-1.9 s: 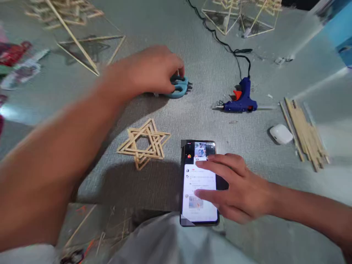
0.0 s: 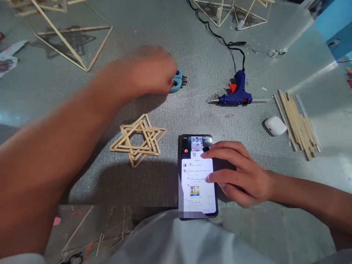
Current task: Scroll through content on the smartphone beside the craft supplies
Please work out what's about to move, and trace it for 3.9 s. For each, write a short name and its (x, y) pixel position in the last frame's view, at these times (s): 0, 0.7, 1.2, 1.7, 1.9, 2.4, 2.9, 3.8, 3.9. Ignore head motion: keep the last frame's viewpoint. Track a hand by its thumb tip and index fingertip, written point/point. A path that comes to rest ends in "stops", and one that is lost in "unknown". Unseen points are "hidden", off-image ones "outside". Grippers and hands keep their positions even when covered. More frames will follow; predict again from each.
teal-handled scissors: (174, 83) (178, 75) (182, 67) (181, 68) (180, 67) (181, 69) (176, 68) (175, 76) (175, 76)
right hand: (223, 180)/(210, 182) (218, 201)/(209, 199) (217, 201)/(208, 198) (216, 196)/(203, 189) (219, 180)/(204, 174) (220, 189)/(204, 181) (218, 180)/(203, 172) (220, 198)/(205, 194) (220, 199)/(205, 194)

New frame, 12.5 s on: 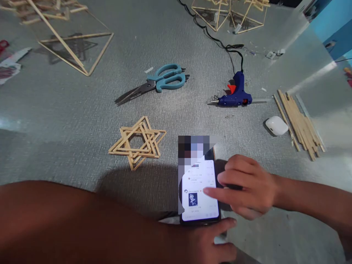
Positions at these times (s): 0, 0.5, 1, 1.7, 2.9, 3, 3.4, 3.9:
right hand: (227, 195)/(207, 190) (227, 181)/(207, 174) (222, 194)/(202, 191) (224, 179)/(203, 168) (221, 177)/(204, 169) (220, 177)/(204, 168) (223, 190)/(204, 182) (228, 194)/(216, 196)

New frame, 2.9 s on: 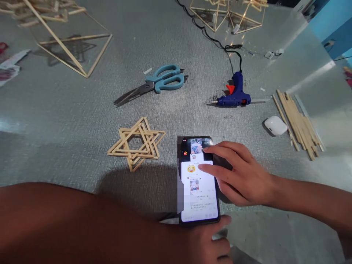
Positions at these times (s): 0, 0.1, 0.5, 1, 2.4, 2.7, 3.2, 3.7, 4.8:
left hand: outside/(212, 263) outside/(211, 263) outside outside/(211, 263) (215, 260)/(208, 263) (219, 261)/(209, 263) (213, 263)/outside outside outside
right hand: (220, 177)/(203, 169) (220, 177)/(203, 168) (222, 189)/(203, 182) (227, 194)/(215, 196) (220, 209)/(209, 202) (219, 209)/(208, 200) (217, 170)/(204, 155) (223, 192)/(205, 183) (217, 216)/(201, 210)

